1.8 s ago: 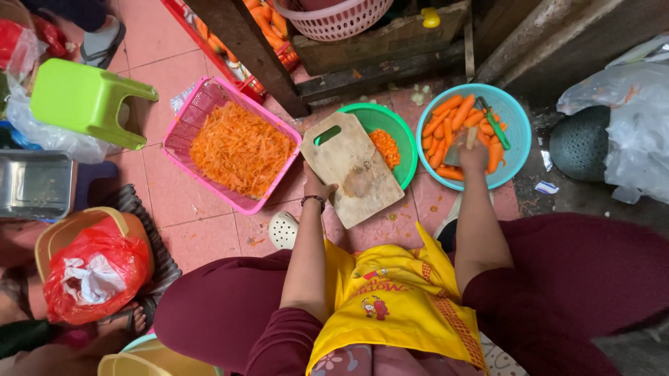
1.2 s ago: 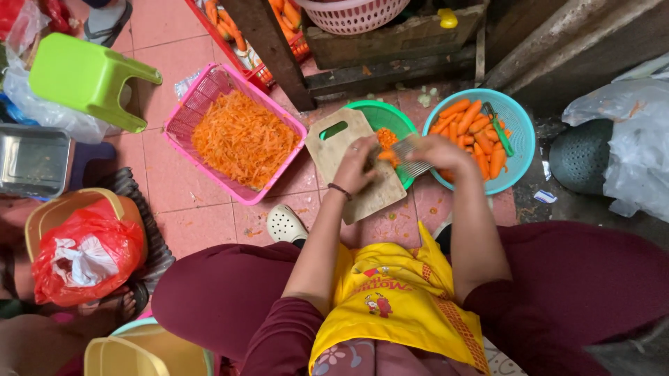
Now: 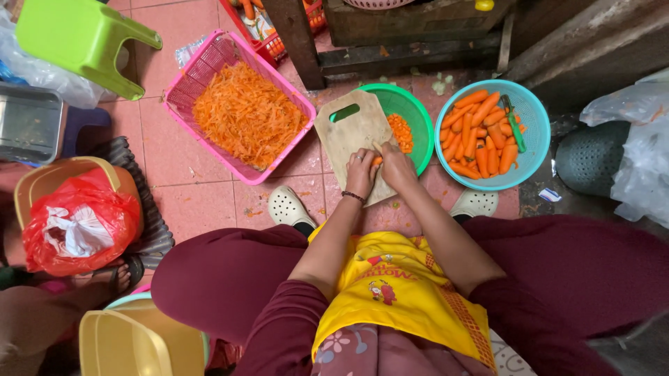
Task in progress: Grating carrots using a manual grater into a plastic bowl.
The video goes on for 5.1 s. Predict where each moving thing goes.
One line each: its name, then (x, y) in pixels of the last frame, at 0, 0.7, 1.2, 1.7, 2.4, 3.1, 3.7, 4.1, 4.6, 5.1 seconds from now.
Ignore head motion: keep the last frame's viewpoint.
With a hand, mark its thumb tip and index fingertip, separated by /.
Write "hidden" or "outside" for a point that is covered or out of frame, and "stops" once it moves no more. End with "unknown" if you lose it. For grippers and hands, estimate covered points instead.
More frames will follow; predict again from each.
crinkle cutter with wooden handle: (378, 149) (419, 173) (385, 152) (394, 155) (400, 144) (389, 146) (373, 145) (368, 146) (361, 149) (371, 148)
peeled carrot: (376, 161) (374, 156) (377, 162) (374, 159) (374, 158) (370, 156) (365, 156) (361, 153) (357, 156) (363, 159)
left hand: (380, 165)/(380, 157) (379, 162)/(381, 145) (380, 170)/(380, 159) (380, 167)/(378, 148) (368, 168)/(375, 155) (368, 166)/(367, 154) (366, 164)/(365, 152) (362, 157)/(361, 151) (365, 155)/(359, 153) (371, 159)/(366, 157)
right hand: (387, 161)/(384, 154) (421, 177)/(421, 173) (391, 160)/(393, 151) (394, 163)/(395, 152) (402, 151)/(407, 139) (392, 154)/(395, 146) (378, 157)/(381, 145) (378, 160)/(380, 153) (376, 161)/(371, 153) (380, 163)/(377, 140)

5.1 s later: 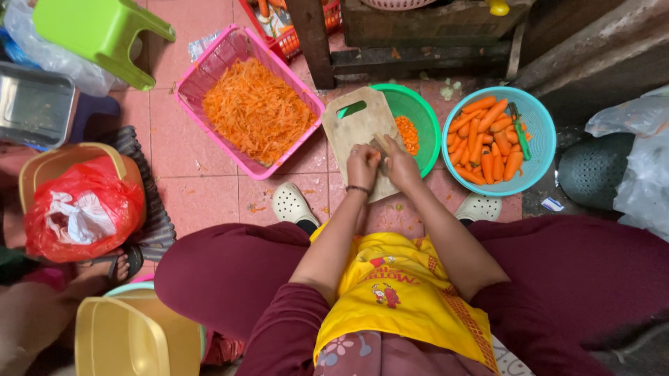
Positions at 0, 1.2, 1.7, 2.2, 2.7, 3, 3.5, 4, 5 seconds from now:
crinkle cutter with wooden handle: (382, 146) (375, 150) (382, 149) (394, 155) (379, 152) (378, 153) (376, 154) (376, 151) (404, 152)
peeled carrot: (372, 157) (377, 156) (376, 157) (374, 160) (375, 161) (373, 161) (373, 162) (372, 162) (387, 153)
left hand: (380, 158)/(376, 155) (373, 159)/(369, 156) (371, 159)/(371, 155) (376, 167)/(372, 157) (377, 166)/(374, 157) (374, 166)/(372, 159) (373, 164)/(371, 161) (372, 164)/(369, 162) (382, 146)/(386, 142)
right hand: (390, 162)/(387, 138) (388, 166)/(378, 144) (389, 160)/(388, 142) (398, 158)/(404, 150) (387, 162)/(387, 157) (386, 164)/(388, 159) (383, 165)/(384, 158) (385, 166)/(385, 154) (407, 155)/(410, 147)

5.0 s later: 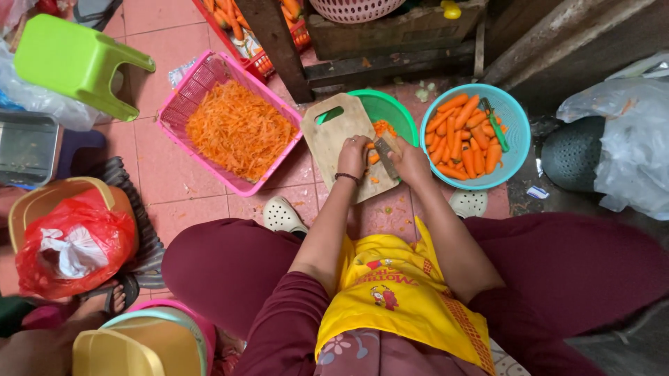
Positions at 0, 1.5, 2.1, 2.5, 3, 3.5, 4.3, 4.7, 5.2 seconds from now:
crinkle cutter with wooden handle: (388, 153) (360, 153) (372, 149) (372, 156) (367, 154) (363, 155) (361, 158) (358, 160) (397, 146)
peeled carrot: (372, 156) (362, 166) (361, 163) (357, 165) (363, 165) (363, 165) (362, 167) (358, 162) (353, 156)
left hand: (367, 149)/(370, 144) (355, 162)/(355, 163) (356, 162)/(357, 157) (358, 170)/(353, 163) (367, 171)/(360, 163) (366, 169)/(360, 163) (361, 168)/(359, 166) (359, 168)/(356, 168) (379, 158)/(377, 153)
right hand: (391, 156)/(394, 147) (369, 165)/(368, 152) (376, 155)/(379, 140) (377, 163)/(380, 155) (375, 164)/(373, 150) (374, 168)/(371, 156) (370, 168)/(369, 157) (369, 171)/(366, 161) (401, 150)/(405, 141)

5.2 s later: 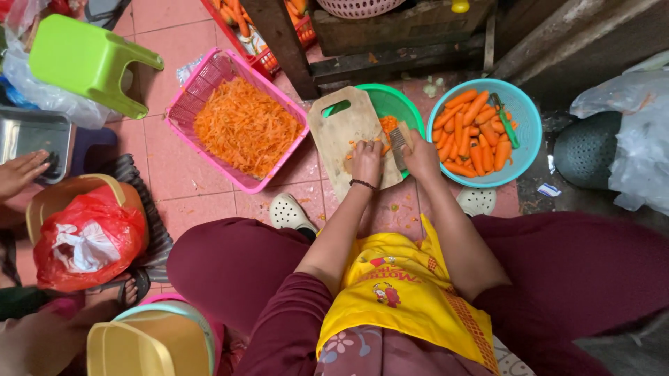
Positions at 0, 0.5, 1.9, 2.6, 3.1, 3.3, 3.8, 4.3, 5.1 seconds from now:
crinkle cutter with wooden handle: (400, 142) (361, 157) (367, 150) (365, 151) (377, 146) (379, 146) (368, 147) (360, 148) (386, 139)
peeled carrot: (355, 153) (326, 133) (366, 161) (364, 161) (364, 157) (366, 156) (364, 159) (360, 159) (366, 146)
left hand: (382, 155)/(380, 149) (329, 138)/(322, 126) (365, 162)/(362, 157) (361, 161)/(359, 157) (356, 155)/(363, 150) (359, 160)/(363, 150) (359, 163)/(358, 159) (362, 159)/(358, 158) (364, 149)/(363, 144)
right hand: (403, 146)/(408, 137) (358, 168)/(358, 161) (374, 163)/(373, 149) (373, 163)/(375, 153) (382, 150)/(386, 142) (382, 151)/(387, 143) (375, 159)/(378, 152) (369, 164)/(371, 152) (386, 148)/(393, 139)

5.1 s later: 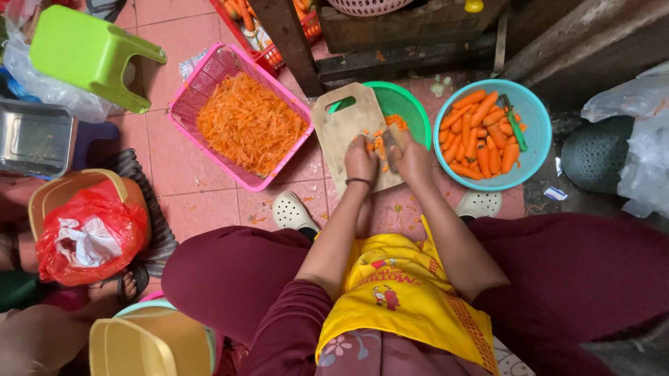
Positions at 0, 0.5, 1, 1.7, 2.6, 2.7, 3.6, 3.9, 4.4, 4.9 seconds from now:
crinkle cutter with wooden handle: (393, 141) (377, 149) (370, 151) (389, 146) (375, 151) (375, 150) (384, 148) (423, 130) (442, 120) (528, 101)
peeled carrot: (372, 147) (367, 157) (366, 158) (372, 149) (368, 161) (369, 161) (363, 157) (383, 137) (413, 126) hidden
left hand: (370, 150)/(369, 146) (364, 161)/(363, 157) (365, 162)/(363, 159) (369, 159)/(372, 153) (370, 164)/(366, 159) (370, 165)/(366, 162) (364, 159)/(352, 146) (383, 145)/(374, 129) (415, 130)/(415, 112) (483, 152)/(486, 153)
right hand: (393, 150)/(400, 141) (378, 160)/(381, 147) (376, 164)/(378, 154) (391, 155)/(394, 147) (382, 164)/(382, 152) (382, 163)/(383, 152) (387, 158)/(387, 146) (424, 141)/(427, 133) (441, 129)/(445, 119) (526, 104)/(545, 93)

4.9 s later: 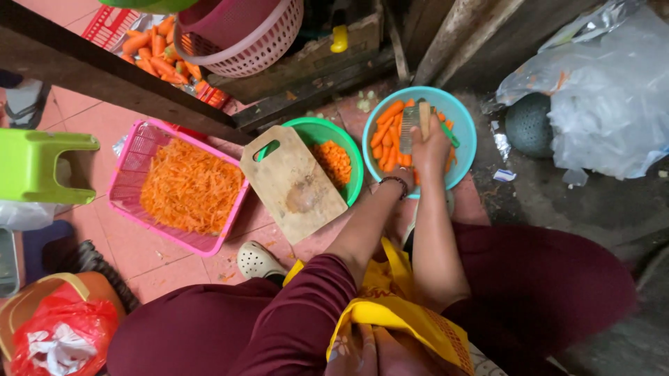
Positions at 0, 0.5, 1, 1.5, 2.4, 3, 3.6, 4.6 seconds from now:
crinkle cutter with wooden handle: (415, 125) (388, 129) (314, 173) (292, 181) (302, 185) (288, 192) (293, 193) (295, 194)
peeled carrot: hidden (355, 163) (302, 188) (297, 192) (293, 199) (293, 203) stops
left hand: (411, 166)/(414, 166) (362, 166)/(348, 155) (307, 196)/(298, 187) (301, 198)/(297, 189) (292, 210)/(289, 197) (296, 210)/(293, 199) (300, 202)/(296, 195) (306, 201)/(300, 203)
right hand: (413, 129)/(429, 115) (388, 133)/(396, 119) (319, 182)/(316, 168) (303, 188)/(299, 180) (305, 195)/(305, 179) (299, 199)/(296, 192) (306, 206)/(302, 195) (305, 206)/(299, 192)

